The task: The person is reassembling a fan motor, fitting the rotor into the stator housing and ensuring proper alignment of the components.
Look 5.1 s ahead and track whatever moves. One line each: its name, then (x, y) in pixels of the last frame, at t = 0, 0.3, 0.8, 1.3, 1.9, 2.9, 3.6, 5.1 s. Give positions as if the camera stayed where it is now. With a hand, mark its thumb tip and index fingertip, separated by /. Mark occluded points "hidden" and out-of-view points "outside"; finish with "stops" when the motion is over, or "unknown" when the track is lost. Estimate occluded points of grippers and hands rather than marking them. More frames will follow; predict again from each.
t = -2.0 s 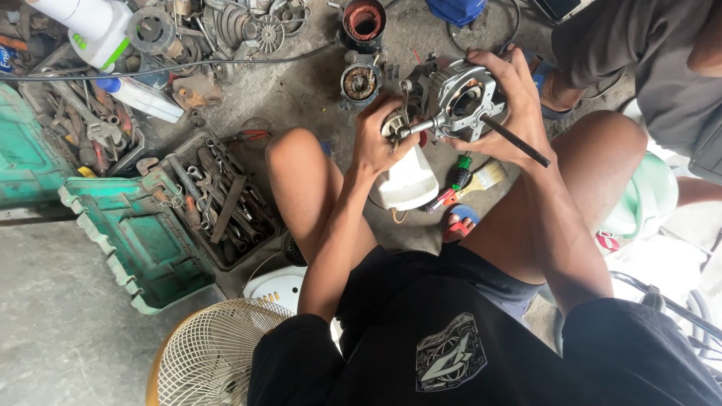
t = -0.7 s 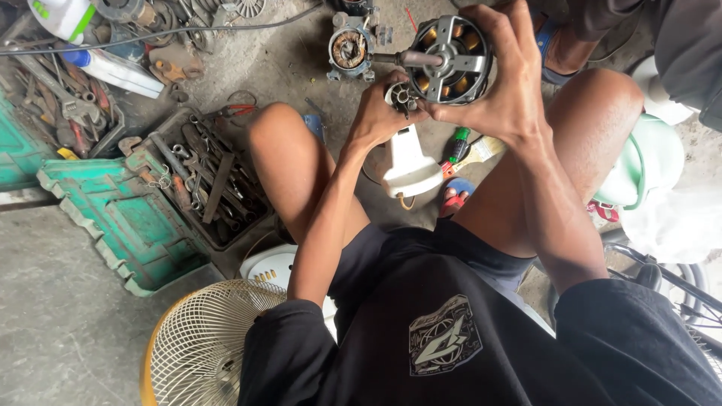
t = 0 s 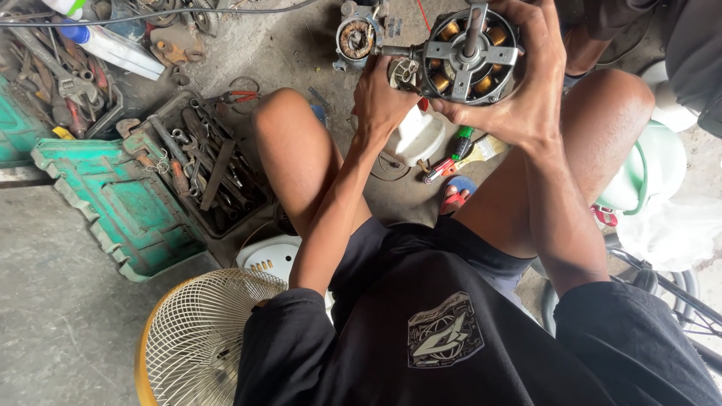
metal fan motor with shaft: (469, 56) (463, 55) (441, 58) (446, 63) (452, 64) (487, 71) (488, 63) (481, 33)
white plastic fan mount with red dial: (415, 129) (419, 129) (417, 150) (416, 144) (415, 145) (411, 184) stops
left hand: (417, 82)/(404, 66) (417, 90)/(409, 64) (432, 101)/(419, 67) (421, 97)/(408, 72) (435, 94)/(410, 71) (434, 157)/(436, 141) (427, 141)/(436, 120) (421, 106)/(432, 108)
right hand: (434, 98)/(491, 6) (432, 95)/(488, 3) (427, 98)/(461, 8) (435, 102)/(466, 20) (431, 98)/(476, 20) (493, 125)/(504, 20) (492, 119)/(509, 12) (480, 83)/outside

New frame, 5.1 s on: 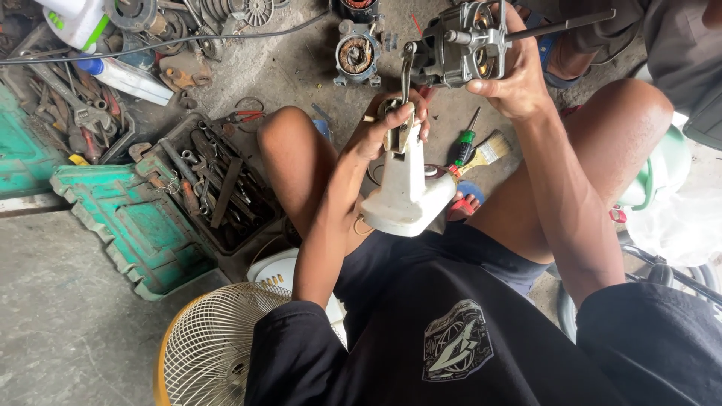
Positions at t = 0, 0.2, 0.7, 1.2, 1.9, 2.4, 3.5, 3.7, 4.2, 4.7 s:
metal fan motor with shaft: (465, 45) (472, 43) (482, 42) (478, 40) (476, 42) (489, 40) (476, 49) (463, 52) (444, 61) (463, 49)
white plastic fan mount with red dial: (406, 187) (410, 181) (406, 176) (414, 168) (416, 166) (407, 137) (386, 126) (387, 129) (390, 132) (395, 134)
left hand: (410, 115)/(422, 117) (415, 130)/(421, 116) (412, 115)/(416, 108) (402, 101)/(407, 102) (415, 115)/(410, 102) (415, 97)/(384, 82) (389, 79)/(364, 67) (392, 80)/(362, 68) (394, 75)/(369, 67) (405, 84)/(385, 77)
right hand: (467, 91)/(483, 4) (478, 90)/(489, 2) (491, 90)/outside (485, 81)/(494, 2) (484, 80)/outside (489, 87)/outside (469, 95)/(499, 9) (450, 98)/(481, 8) (414, 102)/(464, 11) (433, 84)/outside

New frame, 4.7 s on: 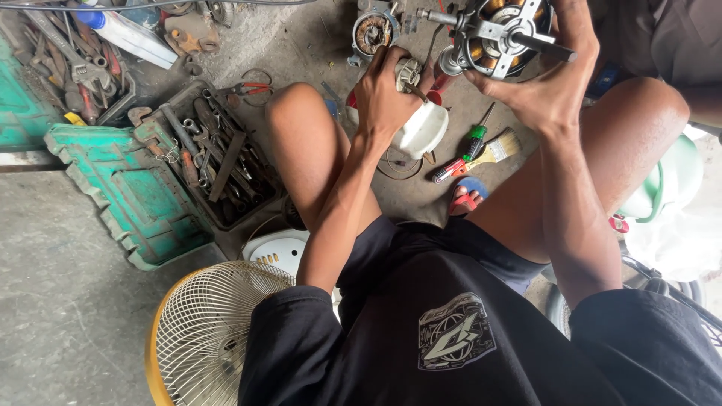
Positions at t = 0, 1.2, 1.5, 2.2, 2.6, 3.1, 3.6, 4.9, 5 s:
metal fan motor with shaft: (505, 36) (534, 47) (528, 60) (486, 103) (466, 106) (501, 57) (459, 105) (425, 148) (429, 141)
white plastic fan mount with red dial: (415, 122) (415, 126) (425, 125) (420, 139) (414, 138) (416, 148) (432, 154) (438, 101) (437, 99)
left hand: (431, 70)/(411, 61) (431, 77)/(416, 63) (421, 80)/(412, 56) (421, 93)/(423, 67) (421, 78)/(414, 64) (429, 73)/(410, 83) (438, 67)/(425, 92) (414, 85)/(408, 67) (414, 85)/(406, 66)
right hand: (467, 72)/outside (544, 86)/(585, 14) (523, 100)/(534, 28) (483, 142)/(486, 65) (464, 143)/(467, 69) (481, 104)/(506, 32) (454, 141)/(474, 56) (428, 153)/(408, 129) (432, 152)/(415, 122)

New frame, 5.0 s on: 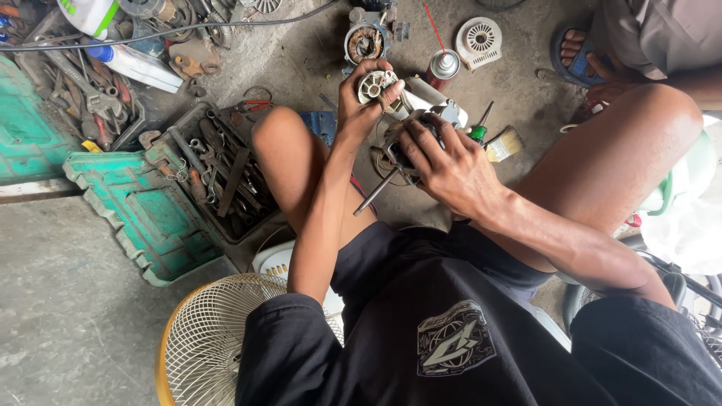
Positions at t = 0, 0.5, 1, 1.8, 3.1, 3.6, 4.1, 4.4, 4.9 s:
metal fan motor with shaft: (417, 144) (425, 130) (433, 126) (424, 137) (498, 107) (483, 124) (465, 143) (458, 150) (454, 148)
white plastic fan mount with red dial: (424, 101) (407, 94) (398, 90) (402, 107) (394, 138) (397, 134) (387, 128) (366, 108) (370, 107)
left hand: (400, 89)/(391, 72) (402, 85)/(389, 69) (402, 84)/(392, 69) (405, 96)/(400, 85) (391, 115)/(388, 102) (391, 115)/(385, 103) (384, 115)/(381, 99) (381, 123)/(386, 103) (369, 135)/(384, 115)
right hand: (421, 155)/(401, 127) (426, 159)/(411, 106) (427, 157)/(424, 91) (429, 165)/(436, 109) (487, 109)/(514, 97) (471, 113)/(481, 121) (498, 121)/(478, 106) (494, 136)/(502, 112) (452, 132)/(467, 142)

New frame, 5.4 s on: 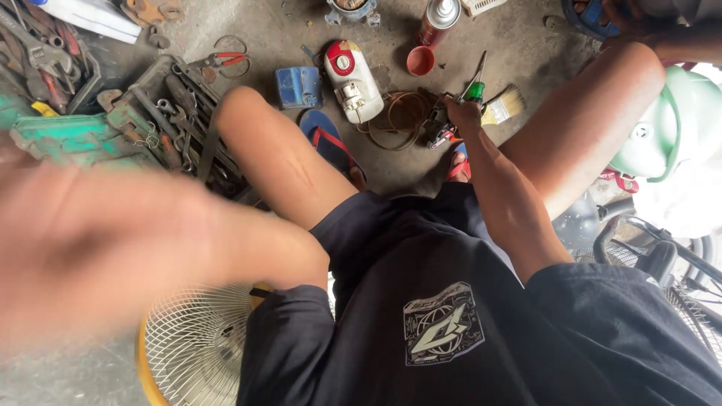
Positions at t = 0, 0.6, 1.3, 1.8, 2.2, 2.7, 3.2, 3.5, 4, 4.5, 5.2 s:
metal fan motor with shaft: (444, 117) (445, 119) (462, 112) (462, 111) (461, 111) (460, 110) (445, 136) (430, 138) (416, 131) (402, 126) (399, 109)
white plastic fan mount with red dial: (353, 82) (353, 82) (365, 80) (362, 68) (343, 55) (348, 59) stops
left hand: (39, 191)/(13, 145) (177, 110)/(156, 70) (377, 78)/(353, 57) (370, 87)/(355, 65) (354, 78)/(342, 57) (397, 94)/(396, 83) (391, 138)/(393, 129) (388, 123)/(392, 114) (390, 125)/(388, 128) (377, 116)/(376, 115) (371, 91)/(373, 90)
right hand: (448, 97)/(467, 109) (454, 91)/(474, 100) (447, 107)/(489, 109) (442, 114)/(477, 119) (441, 114)/(474, 121) (460, 103)/(455, 108) (442, 132)/(461, 135) (426, 146)/(441, 132) (408, 139)/(418, 125) (403, 121)/(404, 128) (407, 100)/(397, 107)

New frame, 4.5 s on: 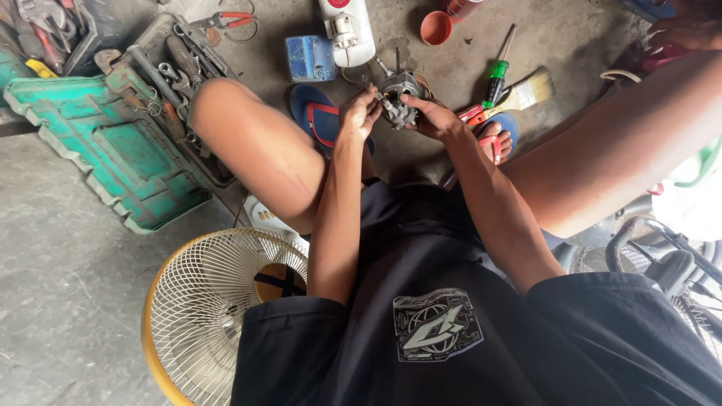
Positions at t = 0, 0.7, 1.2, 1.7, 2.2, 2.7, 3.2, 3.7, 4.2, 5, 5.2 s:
metal fan motor with shaft: (399, 99) (397, 81) (401, 86) (403, 78) (400, 75) (407, 80) (381, 83) (356, 87) (355, 92) (359, 85) (358, 82)
spray can with red straw: (463, 8) (463, 8) (463, 8) (463, 8) (463, 8) (463, 8) (463, 8) (463, 8) (463, 8) outside outside
left hand: (374, 87)/(373, 86) (367, 59)/(369, 58) (373, 54)/(376, 53) (369, 44)/(375, 46) (367, 40)/(372, 40) (378, 57)/(383, 60) (362, 88)/(374, 96) (345, 66)/(359, 87) (354, 49)/(347, 81) (366, 80)/(371, 84) (366, 80)/(366, 88)
right hand: (399, 94)/(401, 101) (405, 72)/(394, 78) (416, 71)/(407, 93) (436, 64)/(423, 55) (414, 102)/(416, 54) (402, 104)/(415, 67) (368, 95)/(398, 89) (363, 93)/(373, 83) (350, 108)/(374, 93) (443, 4)/outside outside

